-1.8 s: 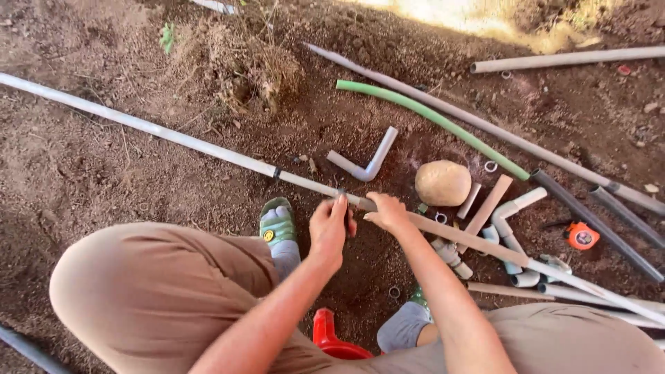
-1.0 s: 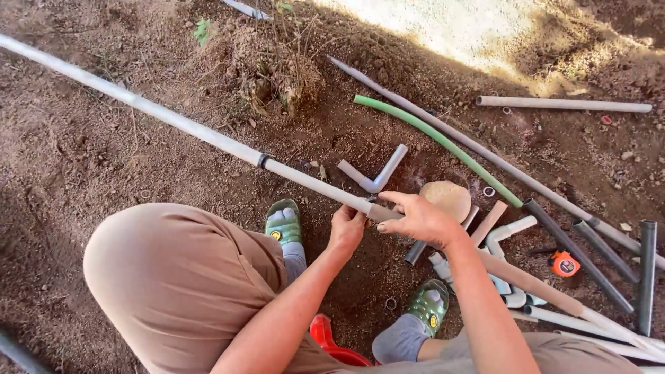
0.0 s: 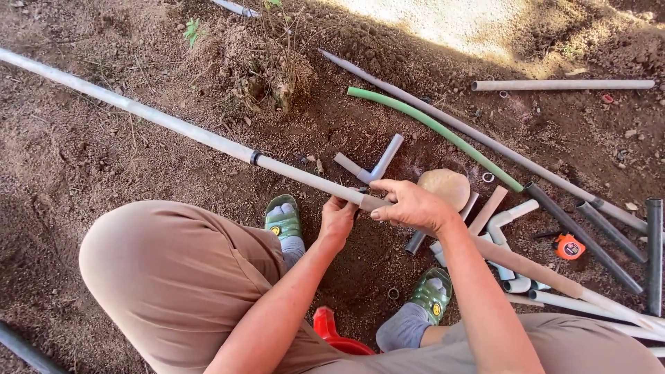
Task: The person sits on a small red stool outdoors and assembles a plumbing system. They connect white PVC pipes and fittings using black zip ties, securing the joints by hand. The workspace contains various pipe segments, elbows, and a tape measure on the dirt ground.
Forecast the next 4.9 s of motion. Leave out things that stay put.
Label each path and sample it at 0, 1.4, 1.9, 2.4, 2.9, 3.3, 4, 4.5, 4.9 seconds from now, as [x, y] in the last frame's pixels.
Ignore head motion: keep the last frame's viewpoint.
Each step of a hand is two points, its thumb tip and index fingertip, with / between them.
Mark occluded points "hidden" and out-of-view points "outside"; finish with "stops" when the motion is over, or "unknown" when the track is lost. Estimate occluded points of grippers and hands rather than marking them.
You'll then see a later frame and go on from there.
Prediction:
black tie strip: [359, 209] [365, 204] [369, 197] [365, 202] [363, 208] [363, 200] stops
left hand: [361, 195]/[361, 194] [359, 207]/[364, 216] [371, 182]/[368, 195] [373, 182]/[362, 185] [377, 188]/[361, 185] [359, 175]/[351, 188] [367, 201]/[360, 202] [364, 204]/[361, 205] [361, 211]/[362, 215]
right hand: [373, 218]/[369, 188] [374, 208]/[368, 186] [375, 215]/[371, 197] [372, 219]/[368, 199] [374, 224]/[369, 203] [371, 216]/[363, 193] [370, 217]/[365, 189] stops

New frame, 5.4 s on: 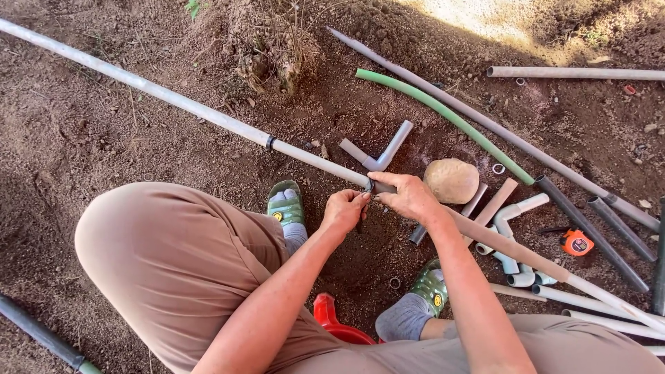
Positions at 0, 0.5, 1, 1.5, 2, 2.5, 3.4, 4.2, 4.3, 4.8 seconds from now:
long white pipe assembly with tan sleeve: [383, 188] [382, 187] [383, 190] [381, 188] [383, 198] [382, 204] [373, 196] [376, 193] [379, 190] [383, 198]
left hand: [369, 195]/[370, 206] [371, 190]/[369, 200] [369, 192]/[368, 198] [362, 187]/[361, 194] [370, 175]/[370, 180] [376, 161]/[367, 178] [373, 208]/[373, 208] [362, 195]/[363, 207] [364, 189]/[365, 199] [369, 183]/[363, 193]
right hand: [376, 202]/[367, 176] [379, 199]/[369, 178] [380, 191]/[366, 185] [379, 194]/[369, 188] [376, 201]/[367, 197] [370, 209]/[368, 195] [369, 201]/[364, 191] [368, 203]/[365, 186] [368, 202]/[365, 185] [369, 203]/[368, 194]

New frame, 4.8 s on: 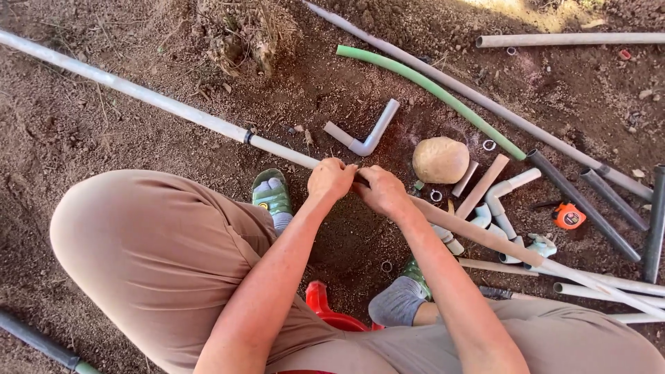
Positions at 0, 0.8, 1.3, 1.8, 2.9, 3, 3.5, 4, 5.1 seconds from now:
long white pipe assembly with tan sleeve: [368, 183] [358, 195] [364, 191] [353, 163] [306, 144] [309, 145] [370, 158] [370, 158] [399, 139]
black tie strip: [356, 177] [348, 189] [343, 174] [338, 160] [292, 138] [295, 139] [302, 142] stops
left hand: [354, 167]/[348, 178] [345, 178]/[347, 192] [351, 177]/[339, 187] [314, 141]/[332, 154] [285, 124]/[279, 133] [265, 124]/[264, 121] [401, 77]/[392, 103] [375, 183]/[385, 138] [271, 154]/[297, 121]
right hand: [355, 188]/[354, 179] [348, 185]/[352, 191] [395, 180]/[393, 177] [605, 226]/[608, 217] [612, 215]/[607, 198] [627, 209]/[622, 196] [649, 226]/[638, 230] outside [548, 239]/[549, 229]

